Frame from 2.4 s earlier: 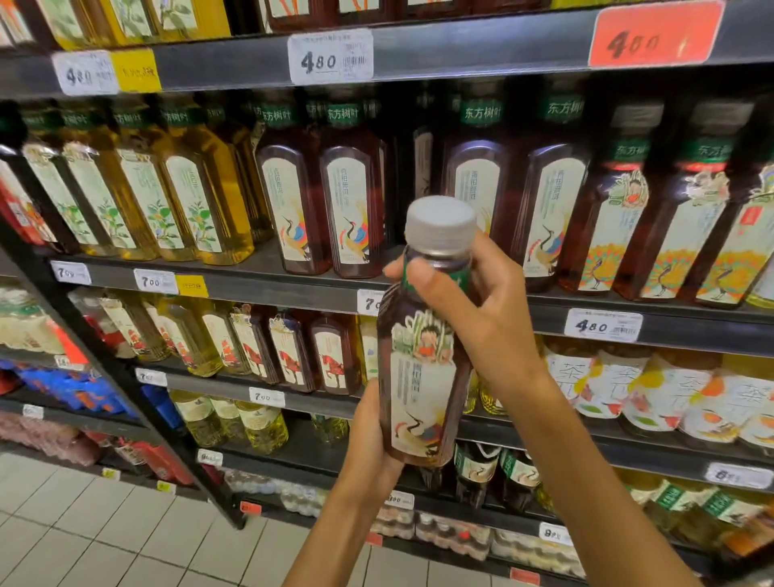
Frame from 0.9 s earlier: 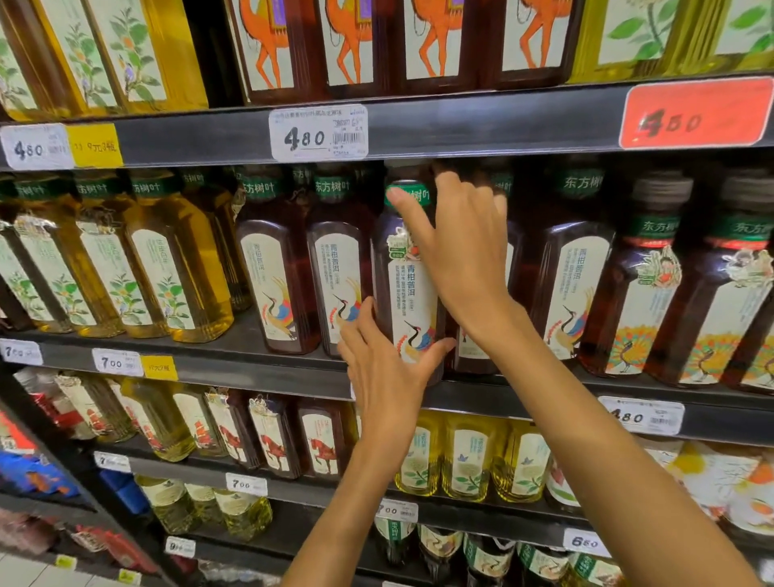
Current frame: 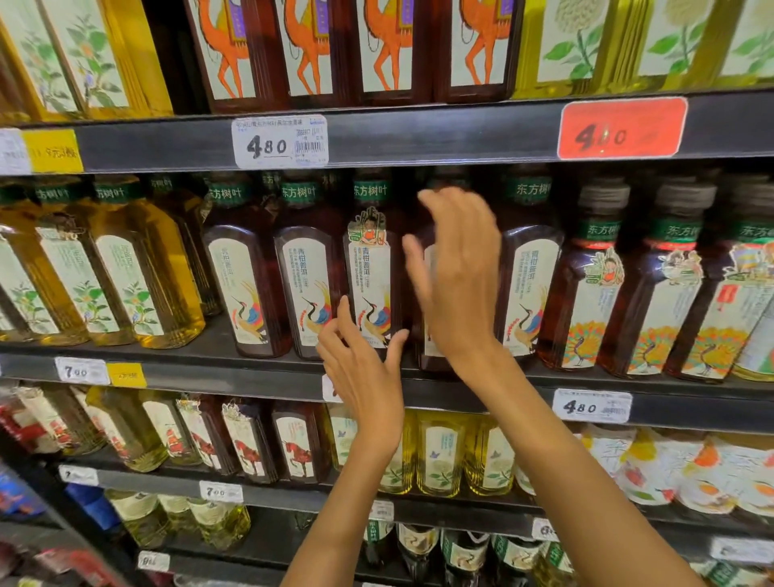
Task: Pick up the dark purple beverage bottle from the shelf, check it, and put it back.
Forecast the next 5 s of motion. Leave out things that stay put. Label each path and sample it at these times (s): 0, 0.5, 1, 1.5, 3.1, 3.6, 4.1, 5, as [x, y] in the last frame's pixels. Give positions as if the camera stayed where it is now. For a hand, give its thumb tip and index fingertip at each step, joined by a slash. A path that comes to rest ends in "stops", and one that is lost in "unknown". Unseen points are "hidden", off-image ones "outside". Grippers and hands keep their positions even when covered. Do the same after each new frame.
dark purple tea bottle: [431, 272] [440, 285] [444, 316] [466, 445] hidden [477, 553] [502, 530] [482, 486]
left hand: [402, 328]/[340, 301] [440, 360]/[387, 318] [465, 386]/[402, 331] [420, 471]/[462, 445] unknown
right hand: [414, 231]/[432, 195] [428, 186]/[445, 218] [433, 179]/[453, 211] [470, 239]/[433, 264] unknown

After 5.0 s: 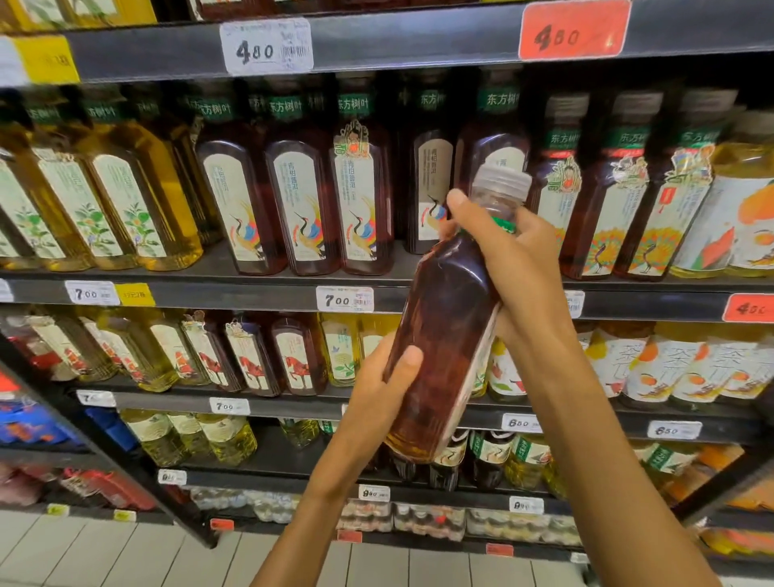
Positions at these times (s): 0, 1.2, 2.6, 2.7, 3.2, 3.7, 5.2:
dark purple tea bottle: [447, 329] [417, 200] [425, 186] stops
dark purple tea bottle: [496, 145] [496, 145] [496, 145] [496, 145] [499, 178] [506, 192] [511, 369]
left hand: [421, 339]/[441, 342] [415, 237]/[394, 213] [428, 280]/[396, 229] [422, 283]/[394, 229] [454, 275]/[447, 237] [473, 281]/[454, 251] [459, 345]/[509, 367]
right hand: [446, 198]/[447, 210] [426, 74]/[422, 117] [422, 160]/[443, 129] [456, 141]/[475, 113] [486, 99]/[508, 111] [490, 90]/[497, 96] [532, 204]/[489, 222]

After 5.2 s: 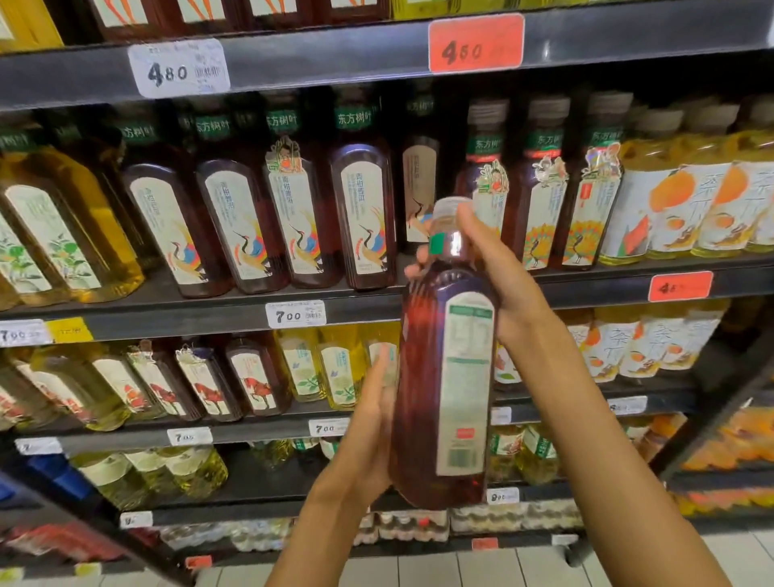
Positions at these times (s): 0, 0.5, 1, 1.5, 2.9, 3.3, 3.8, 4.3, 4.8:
dark purple tea bottle: [445, 369] [421, 386] [414, 412] [417, 411] [417, 398] [427, 376] [433, 361] [415, 403] [423, 394]
right hand: [456, 209]/[421, 228] [444, 269]/[425, 290] [458, 315]/[437, 337] [462, 266]/[445, 288] [441, 255]/[411, 272] [450, 292]/[411, 265] [401, 338]/[413, 315] [412, 284]/[411, 266] [425, 283]/[422, 292]

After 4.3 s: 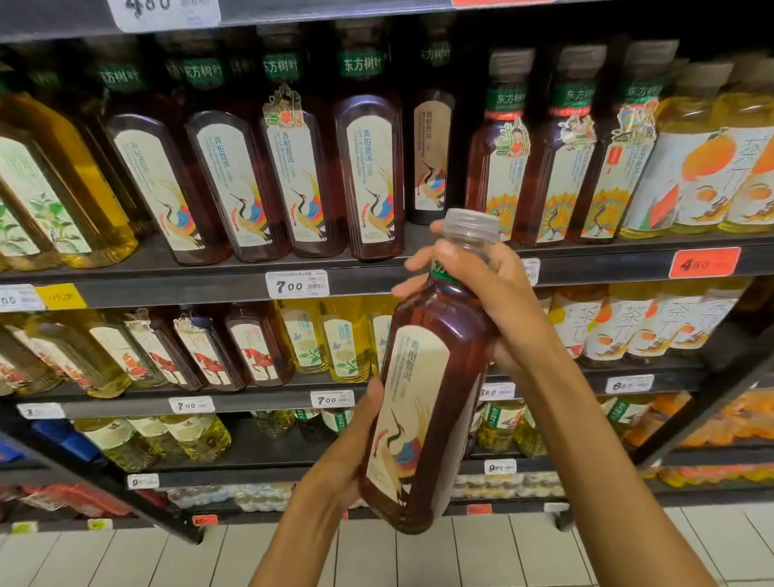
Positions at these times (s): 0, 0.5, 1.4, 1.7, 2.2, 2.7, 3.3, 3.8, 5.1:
dark purple tea bottle: [428, 381] [436, 372] [438, 387] [442, 387] [445, 387] [450, 374] [440, 331] [446, 211] [442, 152]
left hand: [380, 387]/[439, 405] [398, 377]/[432, 370] [400, 382]/[427, 378] [417, 401]/[442, 394] [419, 423]/[452, 400] [452, 402]/[440, 389] [416, 352]/[440, 349] [447, 233]/[447, 231] [452, 249]/[402, 210]
right hand: [426, 253]/[424, 234] [437, 253]/[433, 263] [473, 238]/[443, 260] [481, 230]/[435, 244] [481, 244]/[442, 262] [471, 241]/[445, 266] [468, 210]/[441, 220] [436, 120]/[440, 121] [432, 130]/[472, 89]

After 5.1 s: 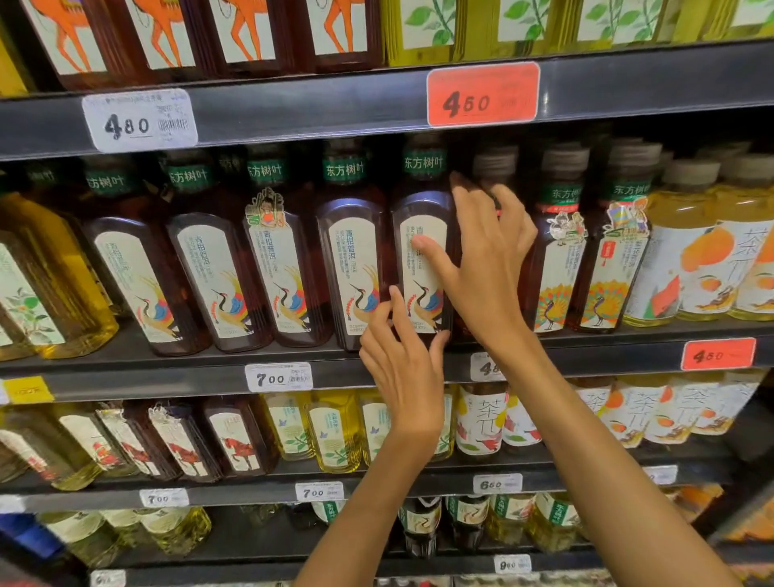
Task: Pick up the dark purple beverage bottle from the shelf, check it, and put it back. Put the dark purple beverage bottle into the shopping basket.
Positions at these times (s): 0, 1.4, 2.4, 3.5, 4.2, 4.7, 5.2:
small reddish tea bottle with peacock label: [496, 200] [517, 287] [509, 448] [499, 444] [500, 459] outside outside
left hand: [443, 338]/[390, 298] [537, 346]/[473, 281] [488, 418]/[578, 486] [455, 424]/[522, 454] [429, 441]/[484, 463] [517, 551]/[528, 568] outside
right hand: [416, 229]/[456, 187] [525, 191]/[532, 169] [510, 265]/[469, 286] [517, 289]/[485, 309] [568, 331]/[541, 342] outside unknown

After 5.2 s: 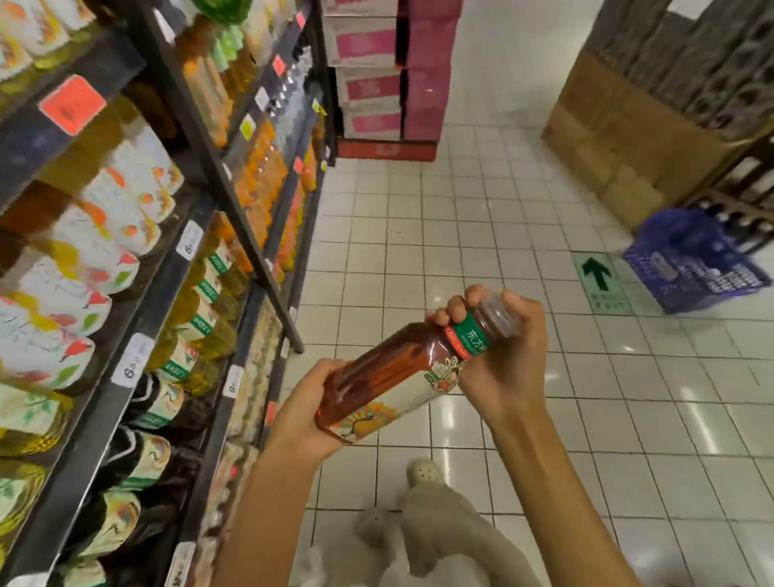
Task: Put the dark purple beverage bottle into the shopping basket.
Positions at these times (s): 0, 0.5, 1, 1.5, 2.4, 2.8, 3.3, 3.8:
small reddish tea bottle with peacock label: [405, 373] [773, 424] outside outside outside outside [729, 265] [718, 279]
left hand: [360, 368]/[373, 373] [684, 391]/[705, 402] outside outside outside [756, 224]/[752, 225] [720, 271]/[729, 266] [709, 276]/[704, 281]
right hand: [496, 294]/[467, 306] outside outside outside outside outside [728, 265]/[730, 264] [720, 280]/[719, 278]

